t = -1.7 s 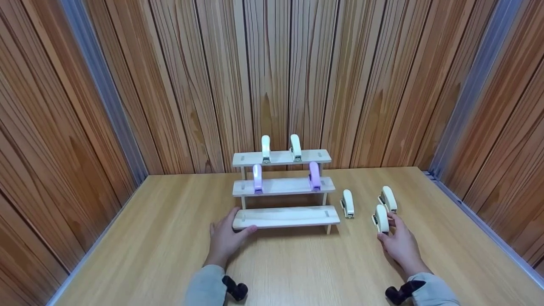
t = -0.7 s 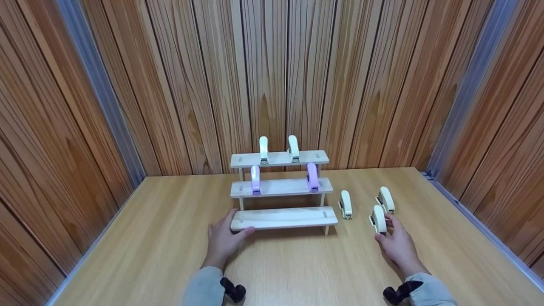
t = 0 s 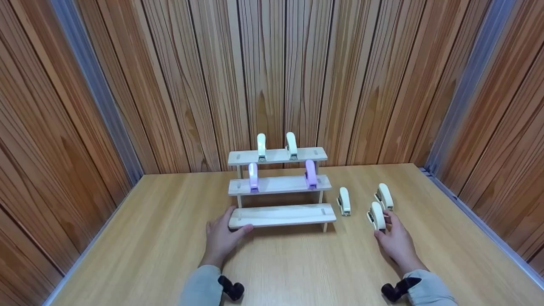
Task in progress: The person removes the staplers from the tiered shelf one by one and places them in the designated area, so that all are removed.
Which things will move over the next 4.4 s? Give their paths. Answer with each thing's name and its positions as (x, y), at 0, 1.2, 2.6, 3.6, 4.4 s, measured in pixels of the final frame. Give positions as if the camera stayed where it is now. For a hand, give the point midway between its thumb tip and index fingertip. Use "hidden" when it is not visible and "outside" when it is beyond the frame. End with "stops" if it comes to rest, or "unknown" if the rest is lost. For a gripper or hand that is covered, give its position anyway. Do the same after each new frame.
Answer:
right hand: (383, 222) (395, 204) (392, 200) (397, 195) (367, 177)

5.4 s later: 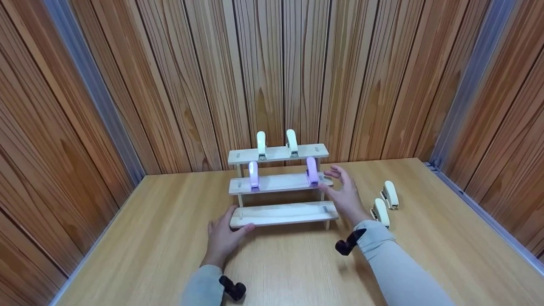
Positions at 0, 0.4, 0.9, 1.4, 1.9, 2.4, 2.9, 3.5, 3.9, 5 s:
purple stapler: (312, 171) (312, 171) (312, 170) (313, 170) (317, 174) (328, 178) (337, 182) (349, 191) (348, 199) (346, 212)
right hand: (329, 174) (322, 175) (319, 175) (319, 175) (324, 179) (336, 183) (347, 188) (358, 197) (358, 204) (357, 216)

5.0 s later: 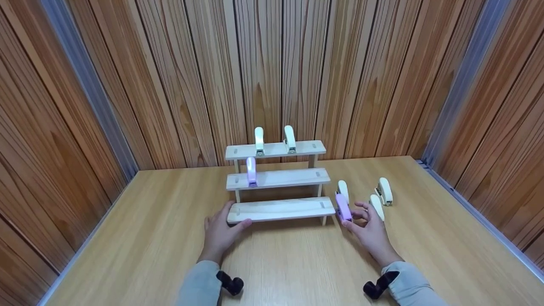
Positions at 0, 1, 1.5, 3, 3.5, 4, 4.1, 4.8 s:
right hand: (353, 212) (352, 217) (350, 218) (340, 186) (317, 176) (289, 174) (285, 175) (269, 176)

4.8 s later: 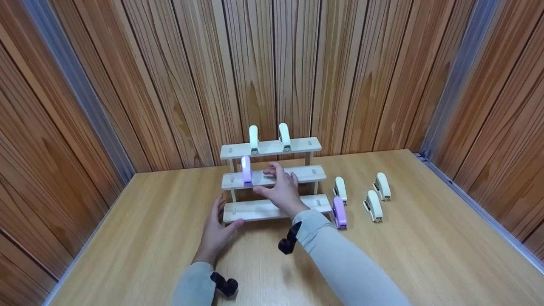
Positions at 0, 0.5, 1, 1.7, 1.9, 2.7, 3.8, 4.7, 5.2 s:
purple stapler: (246, 170) (246, 170) (247, 169) (246, 170) (248, 171) (256, 176) (279, 182) (299, 181) (315, 183)
right hand: (265, 175) (255, 176) (253, 174) (253, 175) (253, 175) (263, 180) (286, 187) (307, 188) (323, 190)

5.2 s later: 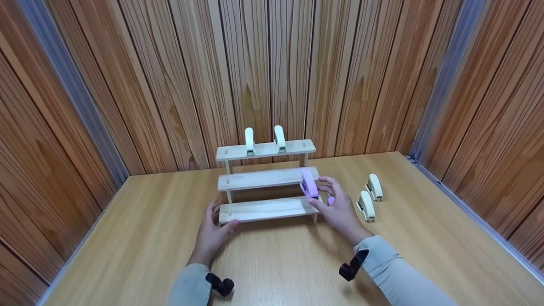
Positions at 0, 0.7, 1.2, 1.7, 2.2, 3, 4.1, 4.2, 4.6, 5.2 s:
purple stapler: (309, 184) (331, 188) (352, 189) (372, 189) (389, 191) (399, 196) (398, 202) stops
right hand: (318, 190) (341, 193) (361, 194) (381, 194) (399, 196) (409, 198) (406, 205) stops

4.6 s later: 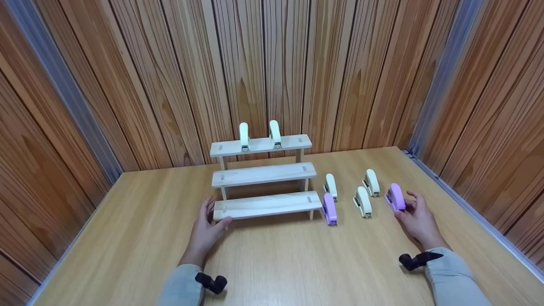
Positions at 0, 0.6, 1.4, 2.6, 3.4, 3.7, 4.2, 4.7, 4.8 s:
right hand: (406, 201) (405, 201) (406, 187) (342, 146) (302, 135) (291, 136) (282, 136) stops

